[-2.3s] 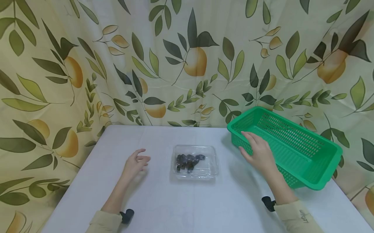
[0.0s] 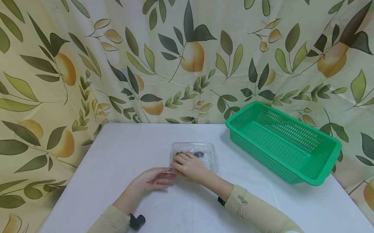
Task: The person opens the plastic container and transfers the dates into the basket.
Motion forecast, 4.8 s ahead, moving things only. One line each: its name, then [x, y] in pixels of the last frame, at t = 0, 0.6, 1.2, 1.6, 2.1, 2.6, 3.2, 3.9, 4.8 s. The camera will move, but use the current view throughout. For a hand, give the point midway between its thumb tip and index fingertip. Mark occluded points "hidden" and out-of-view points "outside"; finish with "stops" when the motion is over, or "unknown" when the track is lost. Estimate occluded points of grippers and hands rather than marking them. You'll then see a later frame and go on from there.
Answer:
clear plastic clamshell container: [194, 157] [194, 157] [194, 157] [194, 157] [194, 157] [194, 156] [194, 155] [194, 150] [193, 148]
right hand: [179, 168] [179, 169] [179, 170] [180, 170] [180, 169] [180, 168] [187, 143] [199, 125] [198, 118]

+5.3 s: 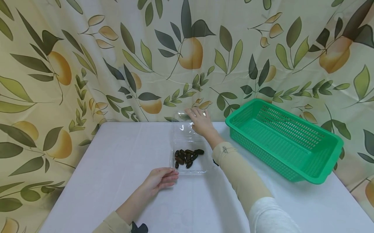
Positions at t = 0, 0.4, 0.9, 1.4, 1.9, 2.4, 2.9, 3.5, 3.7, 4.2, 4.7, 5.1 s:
left hand: [181, 169] [181, 170] [181, 169] [177, 166] [175, 157] [177, 157] stops
right hand: [195, 118] [195, 119] [194, 120] [196, 121] [201, 133] [206, 146] [207, 151] [208, 153] [208, 152] [208, 152] [206, 151] [207, 147]

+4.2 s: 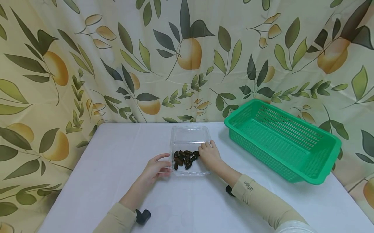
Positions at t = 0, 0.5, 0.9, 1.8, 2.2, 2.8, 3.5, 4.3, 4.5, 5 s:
dark brown date: [196, 153] [195, 151] [195, 147] [219, 133] [232, 126] [246, 122] [248, 129] hidden hidden hidden
right hand: [208, 153] [205, 152] [206, 148] [229, 133] [242, 127] [255, 124] [257, 130] [256, 135] [256, 133] [256, 124]

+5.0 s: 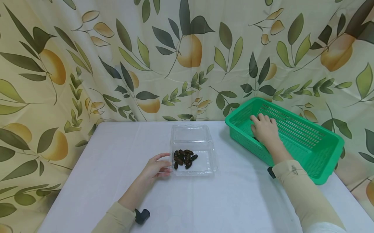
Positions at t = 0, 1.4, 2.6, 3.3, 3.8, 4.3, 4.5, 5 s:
dark brown date: [194, 157] [194, 157] [195, 158] [194, 158] [194, 154] [199, 148] [207, 140] [232, 127]
right hand: [257, 122] [206, 150] [202, 158] [201, 157] [203, 153] [208, 148] [216, 141] [241, 129]

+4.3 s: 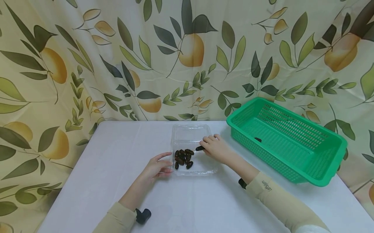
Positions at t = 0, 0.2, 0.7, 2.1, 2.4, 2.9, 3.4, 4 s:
dark brown date: [200, 148] [208, 141] [233, 127] [254, 135] [257, 137] hidden hidden hidden
right hand: [209, 148] [217, 142] [242, 129] [262, 136] [262, 138] [262, 139] [262, 126] [236, 131]

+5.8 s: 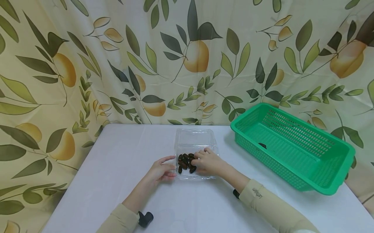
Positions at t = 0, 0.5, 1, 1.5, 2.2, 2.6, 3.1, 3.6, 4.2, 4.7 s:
dark brown date: [193, 170] [192, 169] [192, 169] [194, 162] [215, 148] [231, 139] [254, 135] [268, 139] [276, 146] [277, 150]
right hand: [201, 169] [201, 170] [200, 169] [202, 163] [223, 149] [240, 141] [262, 138] [276, 141] [283, 148] [284, 151]

